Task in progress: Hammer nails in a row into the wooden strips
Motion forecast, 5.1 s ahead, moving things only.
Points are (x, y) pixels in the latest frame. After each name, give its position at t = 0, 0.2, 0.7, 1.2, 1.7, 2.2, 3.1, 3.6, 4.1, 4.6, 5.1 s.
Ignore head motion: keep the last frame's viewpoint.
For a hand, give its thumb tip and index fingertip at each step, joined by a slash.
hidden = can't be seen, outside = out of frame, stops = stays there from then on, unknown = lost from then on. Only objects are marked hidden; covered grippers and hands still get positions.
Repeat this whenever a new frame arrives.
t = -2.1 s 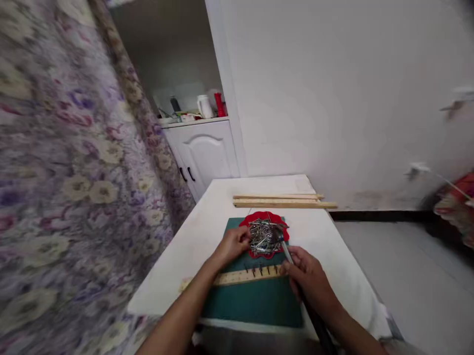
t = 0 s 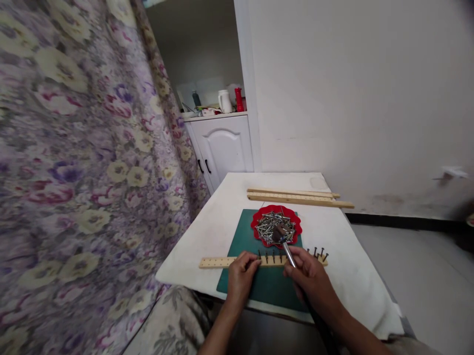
claw hammer: (296, 271) (290, 279) (281, 288) (287, 279) (309, 260) (304, 255) (302, 260) (298, 271) (298, 269) (293, 272) (286, 274)
metal nail: hidden hidden hidden hidden hidden (263, 221) (277, 239) (284, 274) (246, 261) (248, 257) (247, 256)
left hand: (259, 260)/(260, 264) (259, 260)/(260, 265) (257, 262)/(260, 266) (259, 262)/(261, 266) (252, 246)/(256, 247) (263, 220)/(261, 221) (270, 237)/(267, 238) (279, 274)/(280, 275) (248, 261)/(248, 261) (251, 256)/(252, 258) (252, 256)/(254, 256)
right hand: (285, 263)/(284, 251) (280, 272)/(277, 260) (271, 285)/(266, 274) (276, 276)/(273, 264) (298, 251)/(296, 244) (295, 249)/(293, 243) (290, 250)/(289, 240) (285, 266)/(284, 248) (285, 263)/(284, 250) (281, 267)/(280, 253) (275, 271)/(273, 260)

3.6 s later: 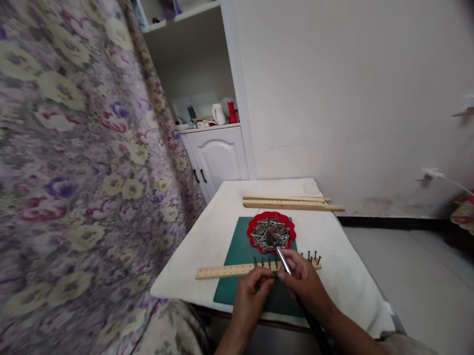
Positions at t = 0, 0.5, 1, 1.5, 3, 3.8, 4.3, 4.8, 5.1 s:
claw hammer: (291, 275) (291, 274) (287, 277) (280, 280) (263, 283) (327, 255) (337, 273) (329, 280) (327, 280)
metal nail: (273, 276) (239, 266) (241, 263) (240, 262) (235, 262) (248, 258) stops
left hand: (274, 280)/(275, 281) (245, 269)/(244, 269) (248, 264)/(249, 266) (248, 264)/(250, 264) (247, 264)/(249, 269) (270, 278)/(272, 276) (290, 298)/(295, 300) (293, 278)/(297, 271) (293, 271)/(296, 272)
right hand: (278, 271)/(278, 254) (278, 268)/(278, 255) (275, 272)/(275, 259) (270, 277)/(268, 266) (255, 277)/(251, 269) (320, 242)/(317, 234) (330, 258)/(329, 254) (322, 266)/(321, 261) (321, 269)/(319, 263)

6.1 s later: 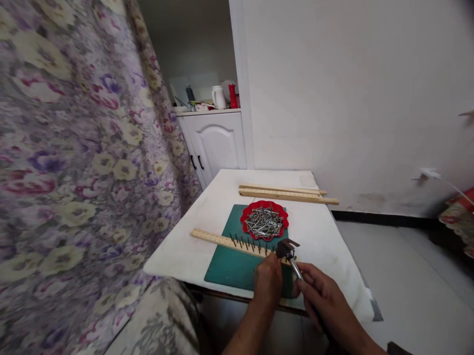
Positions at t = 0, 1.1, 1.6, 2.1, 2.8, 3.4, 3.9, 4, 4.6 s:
claw hammer: (304, 286) (316, 267) (322, 259) (318, 258) (312, 248) (307, 239) (304, 240) (303, 242) (296, 254)
wooden strip with a row of nails: (240, 247) (241, 249) (241, 248) (246, 255) stops
metal nail: hidden hidden hidden hidden hidden hidden (251, 209) (252, 209) (278, 248)
left hand: (276, 259)/(280, 264) (269, 274)/(272, 272) (223, 248)/(228, 237) (230, 258)/(231, 254) (226, 241)/(230, 239) (250, 213)/(251, 214) (248, 210)/(249, 212) (251, 213)/(252, 215) (274, 249)/(278, 255)
right hand: (298, 277)/(291, 270) (311, 258)/(305, 249) (317, 248)/(312, 241) (313, 246)/(310, 238) (306, 234)/(303, 230) (303, 229)/(300, 228) (299, 229)/(297, 226) (294, 230)/(294, 226) (285, 242)/(285, 235)

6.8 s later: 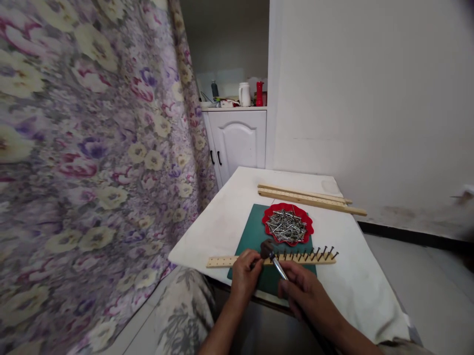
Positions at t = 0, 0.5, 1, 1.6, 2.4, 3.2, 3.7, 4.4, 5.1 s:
claw hammer: (291, 285) (291, 285) (321, 268) (335, 260) (332, 252) (328, 257) (319, 266) (304, 275) (285, 279)
metal nail: hidden hidden hidden hidden hidden (264, 205) (259, 250) (262, 255) (260, 256)
left hand: (261, 260)/(265, 264) (260, 260)/(264, 263) (255, 265)/(256, 252) (259, 265)/(260, 254) (273, 217)/(271, 220) (262, 210)/(263, 211) (260, 251)/(260, 254) (263, 254)/(264, 259) (261, 255)/(262, 261)
right hand: (279, 279)/(274, 270) (279, 281)/(273, 271) (311, 258)/(305, 248) (330, 251)/(323, 240) (327, 245)/(319, 235) (322, 246)/(314, 238) (310, 256)/(305, 246) (295, 268)/(289, 258) (276, 272)/(270, 262)

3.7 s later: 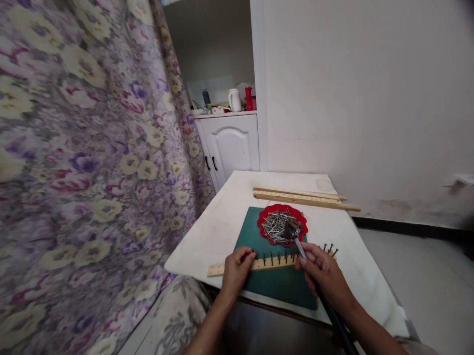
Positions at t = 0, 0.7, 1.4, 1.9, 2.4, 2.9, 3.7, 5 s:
claw hammer: (309, 266) (294, 276) (276, 282) (283, 279) (319, 258) (332, 250) (336, 243) (324, 259)
left hand: (254, 254)/(254, 258) (256, 257)/(258, 263) (255, 259)/(256, 265) (254, 259)/(257, 261) (254, 268)/(254, 262) (251, 248)/(253, 246) (265, 222)/(277, 224) (248, 238)/(249, 238)
right hand: (300, 257)/(295, 247) (285, 270)/(280, 260) (267, 275)/(262, 265) (273, 271)/(269, 262) (312, 248)/(307, 238) (327, 240)/(320, 231) (330, 233)/(323, 227) (314, 243)/(310, 237)

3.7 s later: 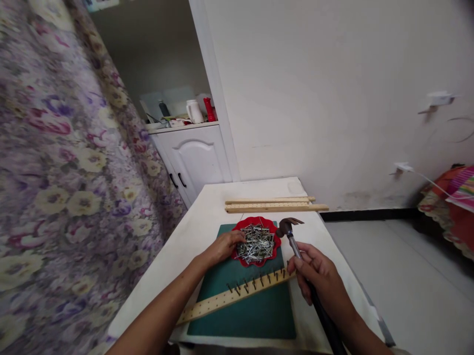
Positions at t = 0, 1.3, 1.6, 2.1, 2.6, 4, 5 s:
claw hammer: (303, 265) (293, 287) (286, 295) (284, 294) (259, 332) (292, 286) (305, 268)
metal nail: hidden (214, 277) (227, 300) (229, 297) (232, 299) (220, 297) hidden
left hand: (236, 246)/(249, 245) (214, 274)/(216, 273) (227, 300)/(230, 302) (227, 300)/(231, 304) (231, 300)/(232, 306) (216, 296)/(220, 297) (269, 234)/(267, 238)
right hand: (295, 256)/(290, 247) (281, 271)/(279, 261) (273, 282)/(271, 269) (271, 283)/(268, 270) (246, 327)/(243, 312) (283, 275)/(279, 260) (297, 257)/(293, 252)

